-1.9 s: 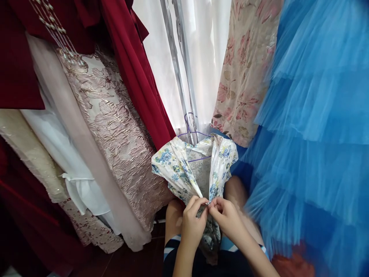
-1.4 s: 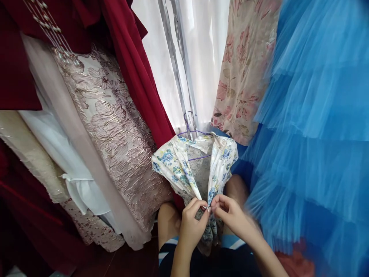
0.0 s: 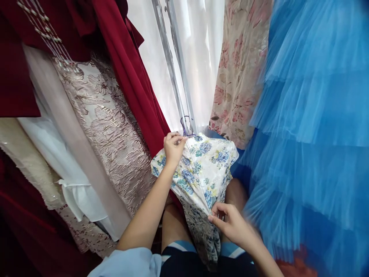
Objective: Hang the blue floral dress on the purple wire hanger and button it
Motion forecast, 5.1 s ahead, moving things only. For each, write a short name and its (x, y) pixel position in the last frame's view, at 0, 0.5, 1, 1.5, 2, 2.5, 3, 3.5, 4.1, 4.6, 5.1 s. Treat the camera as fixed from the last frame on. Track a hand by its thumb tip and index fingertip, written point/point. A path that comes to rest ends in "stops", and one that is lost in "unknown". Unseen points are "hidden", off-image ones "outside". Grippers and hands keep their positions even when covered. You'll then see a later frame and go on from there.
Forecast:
blue floral dress: (199, 178) (195, 183) (192, 185) (192, 187) (196, 182) (204, 200) (209, 216) (209, 202) (185, 188) (186, 191) (189, 192)
purple wire hanger: (190, 134) (190, 134) (190, 134) (190, 134) (190, 134) (190, 134) (190, 134) (190, 134) (190, 134) (190, 134) (186, 147)
left hand: (188, 139)/(187, 141) (190, 149)/(190, 148) (184, 156)/(192, 150) (176, 140)/(177, 136) (149, 166)/(149, 163) (185, 179)/(188, 180) (200, 178)/(202, 171) (182, 199)/(179, 204) (143, 164)/(150, 162) (151, 155)/(157, 156) (160, 146)/(162, 144)
right hand: (210, 216)/(214, 221) (202, 181)/(204, 188) (187, 153)/(188, 160) (191, 162)/(193, 167) (195, 185)/(198, 189) (206, 199)/(208, 201) (201, 184)/(199, 187) (221, 155)/(221, 159) (210, 158)/(210, 163) (211, 160)/(212, 164) (214, 162)/(210, 164)

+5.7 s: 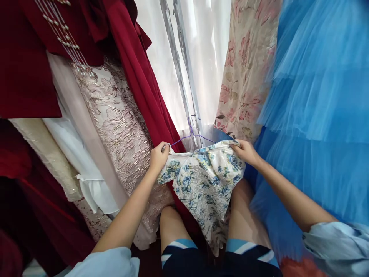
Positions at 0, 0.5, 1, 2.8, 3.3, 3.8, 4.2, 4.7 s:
purple wire hanger: (194, 142) (193, 140) (194, 138) (202, 139) stops
left hand: (168, 146)/(170, 147) (167, 148)/(166, 149) (167, 153)/(167, 156) unknown

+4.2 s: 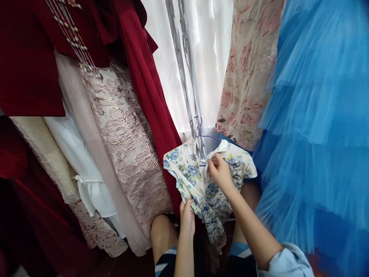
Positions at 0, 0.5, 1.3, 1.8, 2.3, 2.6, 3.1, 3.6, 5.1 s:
blue floral dress: (206, 186) (208, 184) (208, 185) (208, 184) (210, 183) (210, 181) (212, 177) (212, 178) (212, 185)
left hand: (193, 198)/(190, 191) (196, 197)/(195, 192) (198, 197)/(196, 193) (195, 196)/(193, 191) (198, 198)/(194, 190) (214, 204)/(213, 198) (216, 197)/(221, 198) (217, 195)/(220, 196) (208, 151)/(210, 151)
right hand: (209, 159)/(209, 162) (209, 195)/(211, 196) (213, 202)/(215, 211) (215, 198)/(215, 201) (215, 203)/(215, 206) (218, 202)/(219, 205) (218, 197)/(222, 203) (216, 199)/(219, 201) (210, 153)/(209, 161)

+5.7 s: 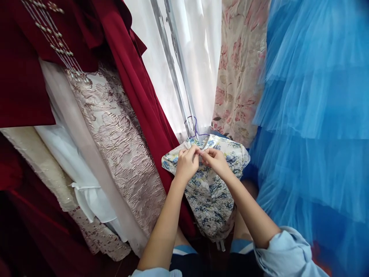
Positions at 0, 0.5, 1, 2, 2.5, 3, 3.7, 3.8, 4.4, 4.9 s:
blue floral dress: (208, 185) (209, 184) (209, 183) (216, 182) (223, 190) (218, 213) (228, 215) (225, 210) (201, 194) (202, 193)
left hand: (197, 154)/(200, 154) (194, 149)/(199, 149) (180, 142)/(181, 139) (193, 171)/(194, 170) (225, 178)/(232, 179) (217, 182)/(221, 183) (209, 251)/(208, 246) (196, 234)/(197, 235) (164, 178)/(170, 176) (171, 172)/(175, 175)
right hand: (200, 152)/(202, 157) (203, 155)/(206, 159) (209, 172)/(210, 177) (221, 178)/(222, 184) unknown

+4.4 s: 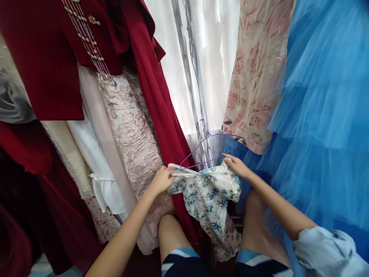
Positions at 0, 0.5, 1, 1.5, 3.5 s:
blue floral dress: (209, 196) (210, 196) (207, 201) (203, 197) (213, 190)
purple wire hanger: (210, 148) (210, 148) (212, 148) (211, 148) (209, 140)
left hand: (173, 176)/(178, 175) (180, 171)/(184, 175) (179, 159)/(182, 162) (170, 153)/(175, 153) (179, 147)/(181, 147)
right hand: (225, 159)/(221, 155) (220, 159)/(217, 157) (218, 164)/(218, 167) (219, 168)/(220, 172) (223, 155)/(219, 155)

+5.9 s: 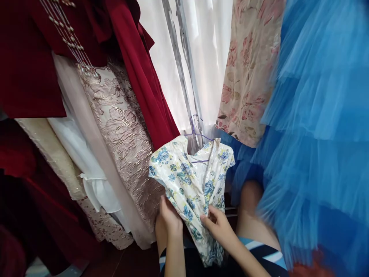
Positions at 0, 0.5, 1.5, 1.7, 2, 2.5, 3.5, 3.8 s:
blue floral dress: (195, 189) (197, 187) (202, 181) (201, 182) (202, 183) (209, 180) (203, 182) (204, 182)
left hand: (164, 195)/(166, 184) (207, 206)/(211, 195) (214, 204)/(215, 207) (211, 207)/(215, 207) (204, 201)/(213, 198) (195, 152)/(200, 152) (193, 151)/(194, 144) (195, 151)/(196, 145)
right hand: (201, 215)/(208, 221) (208, 225)/(214, 229) (213, 215)/(214, 212) (211, 215)/(213, 216) (212, 215)/(218, 222) (218, 212)/(224, 218) (194, 148)/(196, 154) (196, 148)/(199, 153)

